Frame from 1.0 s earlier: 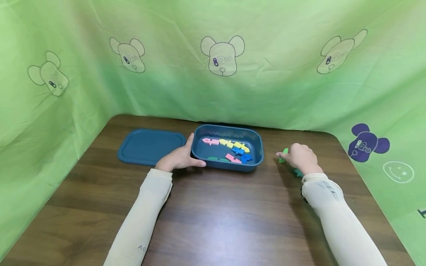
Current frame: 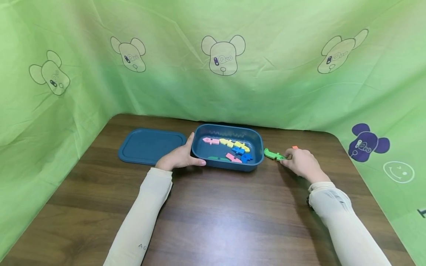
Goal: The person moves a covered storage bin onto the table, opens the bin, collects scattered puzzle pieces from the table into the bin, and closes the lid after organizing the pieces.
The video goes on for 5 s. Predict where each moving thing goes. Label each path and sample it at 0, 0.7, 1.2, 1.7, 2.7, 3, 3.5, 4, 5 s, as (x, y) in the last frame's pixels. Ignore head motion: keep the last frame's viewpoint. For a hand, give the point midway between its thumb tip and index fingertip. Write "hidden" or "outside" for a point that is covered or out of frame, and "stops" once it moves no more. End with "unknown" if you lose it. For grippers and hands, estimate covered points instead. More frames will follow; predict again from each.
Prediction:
bright green hooked puzzle piece: (273, 155) (270, 138) (250, 136) (230, 137) (211, 141) (210, 143) (211, 145) stops
right hand: (294, 160) (291, 145) (271, 142) (252, 141) (230, 145) (230, 146) (229, 148) (230, 150) (297, 145)

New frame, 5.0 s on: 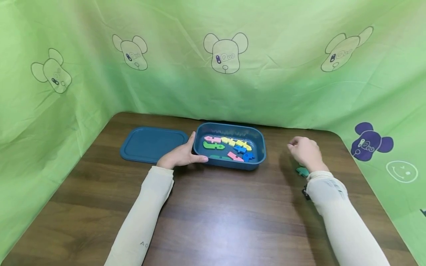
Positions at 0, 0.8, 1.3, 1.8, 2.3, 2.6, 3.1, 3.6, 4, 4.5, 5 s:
orange puzzle piece: hidden (291, 150) (288, 152) (289, 153) (286, 142) (272, 140) (251, 141) (234, 142) (226, 142) (220, 144) (219, 146)
right hand: (299, 144) (304, 152) (305, 155) (307, 156) (303, 146) (292, 143) (271, 143) (254, 143) (244, 144) (238, 146) (236, 147)

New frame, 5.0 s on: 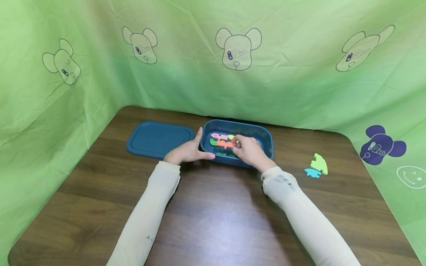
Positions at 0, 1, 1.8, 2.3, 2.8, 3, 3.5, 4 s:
light blue puzzle piece: (313, 173) (313, 173) (313, 173) (310, 174) (306, 175) (304, 174) (298, 157) (267, 147)
right hand: (244, 146) (265, 137) (332, 172) (327, 180) (321, 182) (322, 181) (314, 162) (284, 151)

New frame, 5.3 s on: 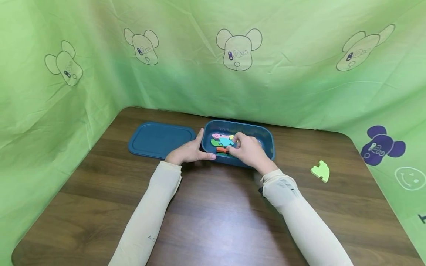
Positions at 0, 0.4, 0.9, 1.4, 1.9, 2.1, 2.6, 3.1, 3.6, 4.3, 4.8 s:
light blue puzzle piece: (227, 143) (222, 142) (214, 150) stops
large lime puzzle piece: (321, 171) (321, 171) (321, 171) (321, 171) (321, 171) (321, 171) (326, 172) (322, 173) (315, 164) (298, 151) (285, 146)
right hand: (242, 146) (237, 145) (235, 142) (262, 139) (303, 147) (320, 155) (339, 180) (343, 180) (334, 168) (319, 155) (307, 151)

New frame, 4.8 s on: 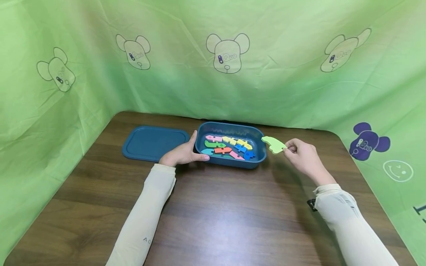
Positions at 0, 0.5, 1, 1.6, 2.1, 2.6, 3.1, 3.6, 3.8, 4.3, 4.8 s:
large lime puzzle piece: (274, 144) (264, 142) (254, 139) (245, 136) (239, 136) (237, 146) stops
left hand: (214, 143) (213, 143) (213, 142) (213, 142) (213, 142) (213, 142) (210, 142) (166, 141) (145, 143) (142, 142) (141, 152)
right hand: (296, 149) (285, 145) (276, 142) (266, 139) (261, 137) (262, 141) (253, 140) (192, 165) (186, 163) (181, 154) (183, 147)

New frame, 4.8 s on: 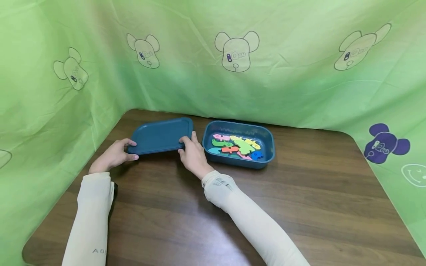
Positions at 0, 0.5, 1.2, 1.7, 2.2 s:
blue bin lid: (160, 136) (179, 126) (228, 132) (242, 139) (242, 140)
left hand: (149, 150) (163, 143) (209, 146) (224, 150) (225, 154)
right hand: (190, 145) (211, 138) (261, 149) (275, 158) (276, 161)

